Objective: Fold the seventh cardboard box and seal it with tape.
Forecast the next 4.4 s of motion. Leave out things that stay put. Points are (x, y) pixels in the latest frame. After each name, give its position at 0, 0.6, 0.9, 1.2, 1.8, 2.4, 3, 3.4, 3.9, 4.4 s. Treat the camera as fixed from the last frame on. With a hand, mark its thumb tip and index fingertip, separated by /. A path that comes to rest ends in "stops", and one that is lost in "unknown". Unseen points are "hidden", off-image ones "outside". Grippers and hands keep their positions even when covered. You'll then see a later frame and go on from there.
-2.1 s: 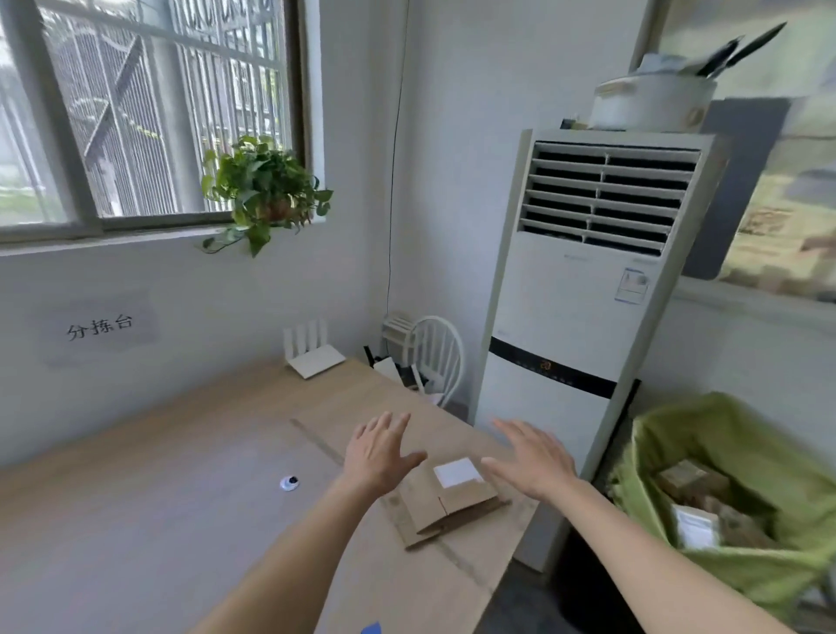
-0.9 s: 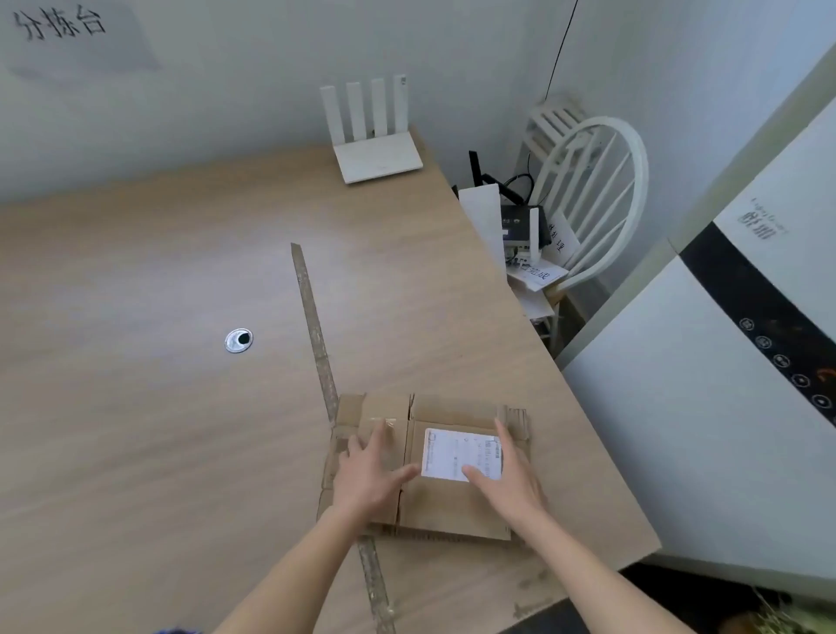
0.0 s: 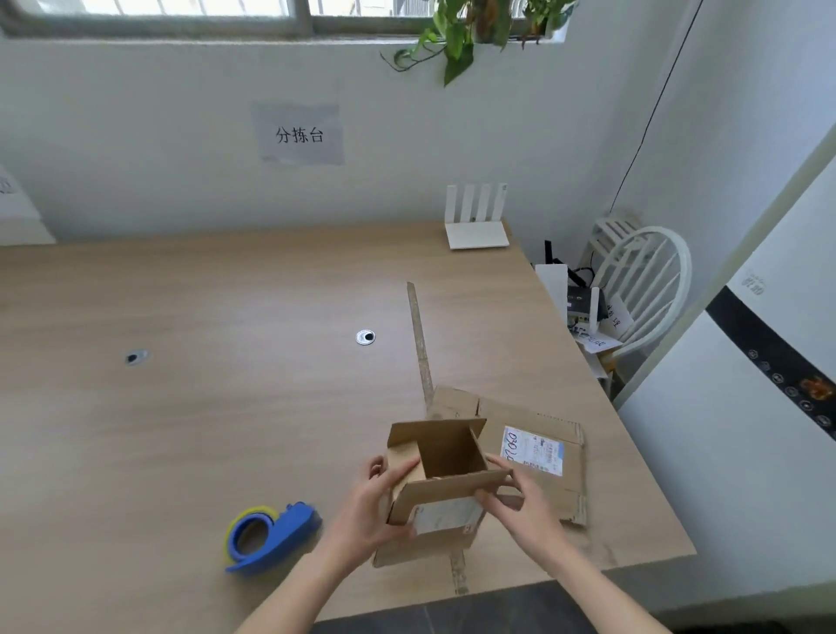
small brown cardboard box with white label: (436, 489) (390, 538) (390, 533) (389, 521) (386, 521) (387, 520) (399, 536) stops
blue tape dispenser: (270, 537) (270, 537) (270, 537) (270, 537) (270, 537) (287, 514) (363, 514) (369, 513) (394, 503) (401, 505)
left hand: (418, 530)/(417, 456) (367, 549)/(352, 509) (367, 543)/(332, 482) (369, 522)/(357, 506) (333, 517)/(323, 494) (293, 513)/(285, 483) (391, 489)/(386, 475) (400, 491)/(394, 470) (426, 482)/(406, 467) (430, 485)/(412, 463)
right hand: (473, 491)/(482, 455) (433, 538)/(436, 537) (425, 530)/(437, 464) (424, 506)/(424, 473) (408, 521)/(419, 470) (410, 522)/(424, 473) (427, 495)/(412, 489) (413, 497)/(411, 509) (464, 494)/(464, 499) (453, 508)/(465, 519)

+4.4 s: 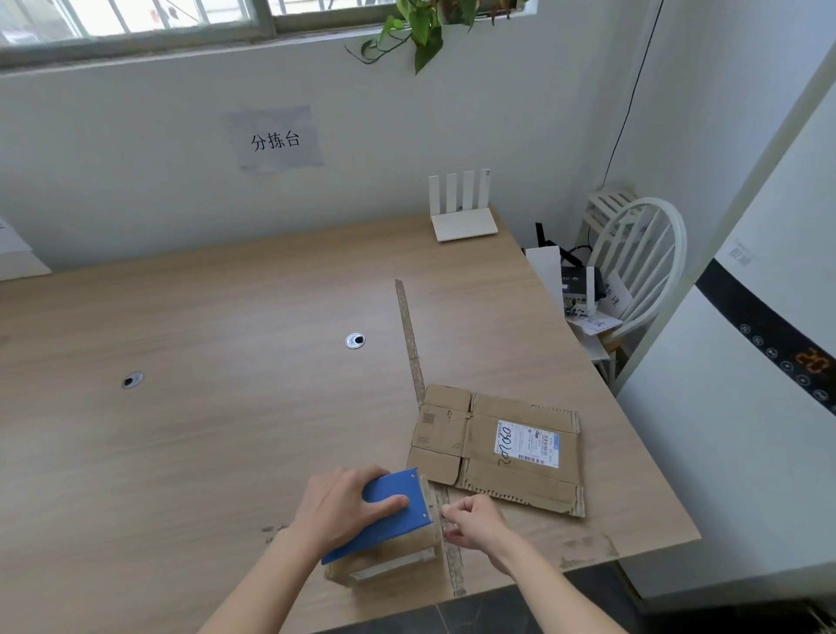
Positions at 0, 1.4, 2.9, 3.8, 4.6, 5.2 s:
blue tape dispenser: (380, 515) (376, 517) (342, 524) (347, 531) (372, 516) (371, 517)
left hand: (407, 493)/(393, 470) (404, 495)/(391, 475) (362, 503)/(366, 486) (369, 510)/(371, 488) (397, 485)/(385, 472) (398, 488)/(384, 474)
right hand: (442, 511)/(453, 521) (418, 549)/(402, 467) (408, 518)/(403, 483) (394, 525)/(394, 526) (430, 485)/(427, 480) (435, 494)/(423, 485)

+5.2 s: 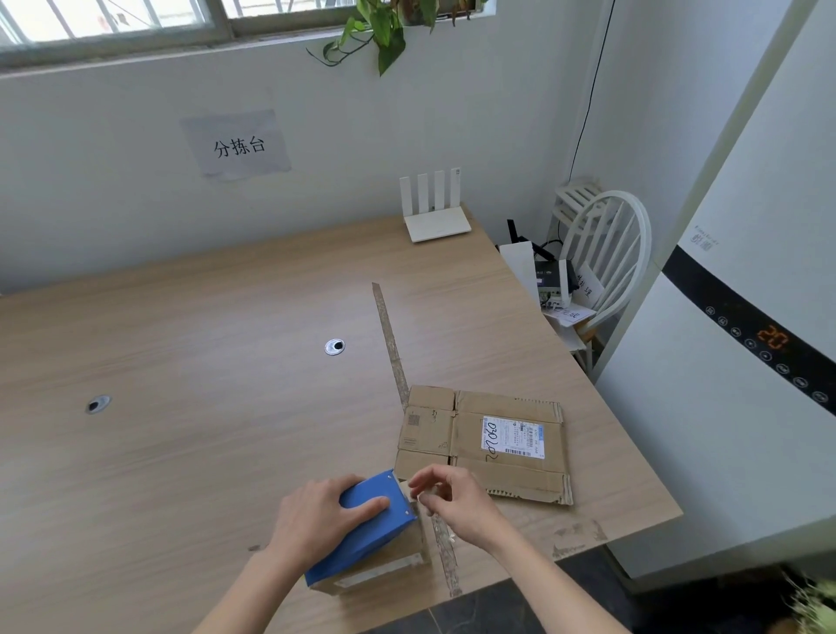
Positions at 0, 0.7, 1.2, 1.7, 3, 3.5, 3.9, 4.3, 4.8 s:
small brown cardboard box with white label: (374, 554) (374, 554) (374, 554) (374, 554) (362, 562) (345, 558) (339, 560) (335, 560) (338, 549)
blue tape dispenser: (361, 526) (351, 521) (359, 523) (361, 520) (321, 539) (223, 592) (206, 612) (258, 599) (259, 606)
left hand: (387, 493)/(372, 480) (387, 504)/(372, 477) (393, 502)/(378, 478) (394, 497)/(378, 477) (351, 522)/(343, 499) (257, 567)/(249, 552) (241, 588)/(231, 570) (285, 578)/(264, 572) (289, 577)/(264, 585)
right hand: (425, 496)/(412, 488) (418, 504)/(405, 496) (416, 506)/(417, 495) (418, 517)/(418, 496) (389, 553)/(388, 485) (389, 540)/(395, 480) (389, 552)/(383, 486) (384, 556)/(358, 494) (331, 568)/(347, 502)

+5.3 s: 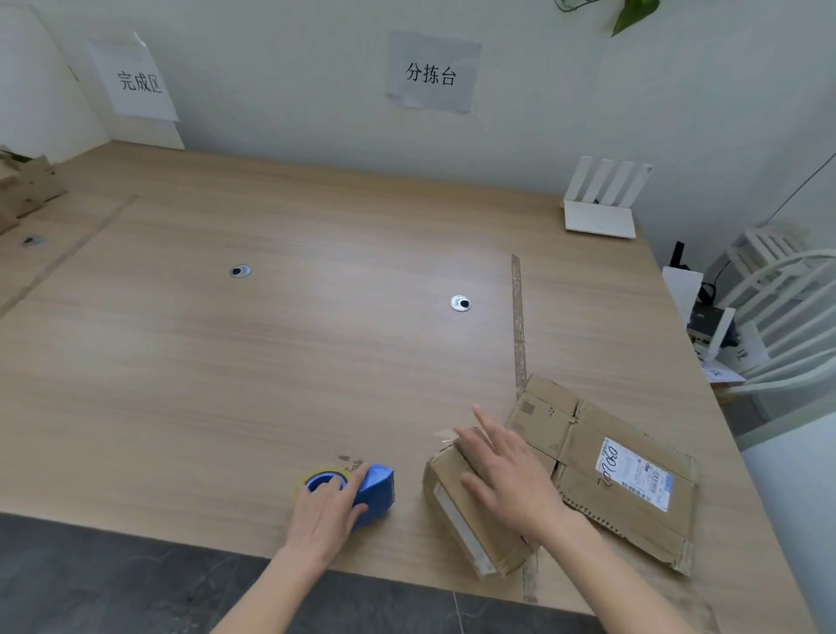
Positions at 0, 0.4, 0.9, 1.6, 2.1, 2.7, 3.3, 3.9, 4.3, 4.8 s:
small brown cardboard box with white label: (479, 510) (482, 516) (464, 498) (463, 501) (463, 501) (463, 501) (463, 501) (463, 501) (456, 500) (444, 499)
blue tape dispenser: (353, 495) (350, 499) (343, 486) (314, 426) (327, 448) (361, 547) (382, 538) (386, 547) (380, 546) (355, 560)
left hand: (358, 548)/(361, 483) (365, 518)/(369, 468) (347, 503)/(352, 460) (302, 441)/(327, 379) (310, 454)/(345, 384) (395, 540)/(390, 496) (411, 524)/(401, 492) (413, 536)/(403, 505) (409, 536)/(402, 504) (382, 545)/(376, 514)
right hand: (460, 472)/(458, 423) (450, 472)/(440, 439) (446, 440)/(447, 406) (392, 431)/(353, 421) (396, 428)/(392, 432) (534, 543)/(534, 557) (525, 530)/(525, 542) (503, 549)/(519, 513) (437, 531)/(484, 462) (428, 533)/(473, 458)

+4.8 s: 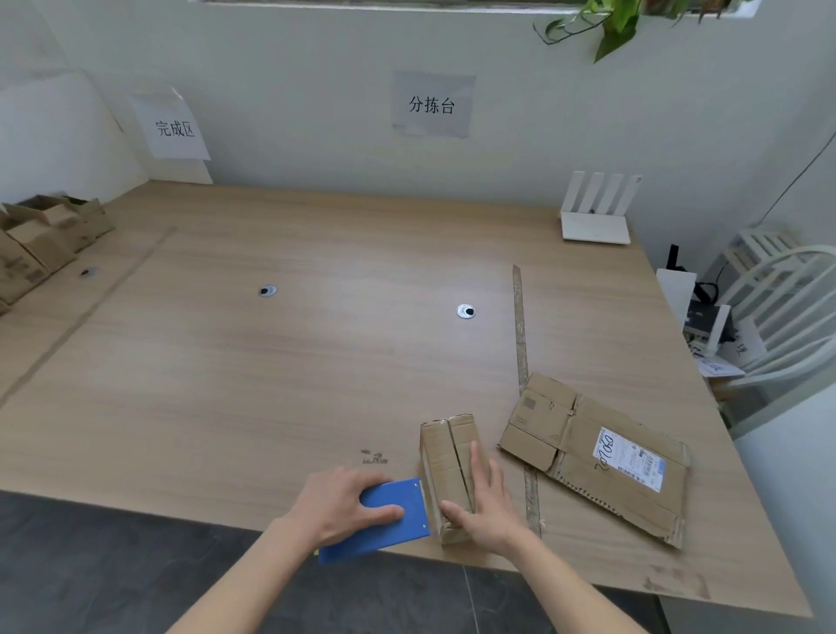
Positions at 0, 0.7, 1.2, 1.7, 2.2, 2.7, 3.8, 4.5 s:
small brown cardboard box with white label: (453, 477) (458, 475) (457, 461) (469, 445) (454, 452) stops
blue tape dispenser: (379, 519) (387, 512) (365, 493) (358, 488) (352, 483) (369, 465) (388, 504) (411, 487)
left hand: (401, 505)/(395, 484) (404, 505)/(389, 492) (384, 498)/(380, 467) (372, 504)/(373, 473) (362, 496)/(365, 462) (378, 450)/(389, 415) (407, 480)/(394, 462) (414, 479)/(406, 459)
right hand: (440, 503)/(477, 440) (441, 502)/(483, 437) (455, 504)/(474, 428) (427, 469)/(446, 424) (490, 496)/(444, 460) (434, 455)/(425, 429) (513, 478)/(511, 481) (497, 486)/(494, 488)

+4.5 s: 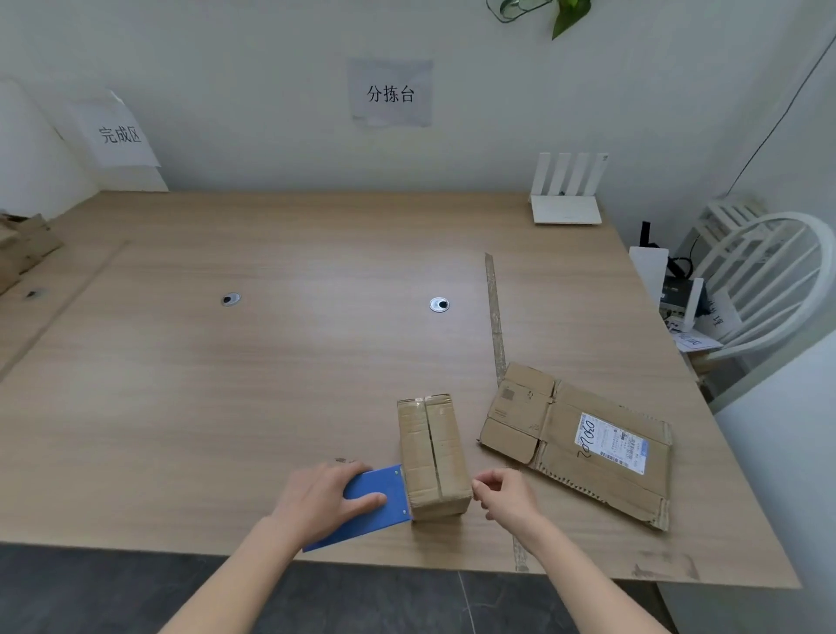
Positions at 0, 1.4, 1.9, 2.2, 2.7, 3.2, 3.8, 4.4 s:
small brown cardboard box with white label: (434, 456) (428, 454) (433, 449) (428, 459) (375, 242) outside outside outside
blue tape dispenser: (362, 506) (347, 495) (342, 485) (326, 494) (326, 494) hidden hidden hidden
left hand: (382, 488)/(375, 467) (371, 487)/(357, 469) (366, 501)/(361, 463) (401, 456)/(393, 440) (325, 240)/(338, 259) outside outside outside
right hand: (474, 486)/(471, 489) (409, 482)/(460, 421) (394, 486)/(463, 423) (426, 472)/(465, 423) (399, 220)/(417, 250) (77, 168)/(26, 2) outside outside

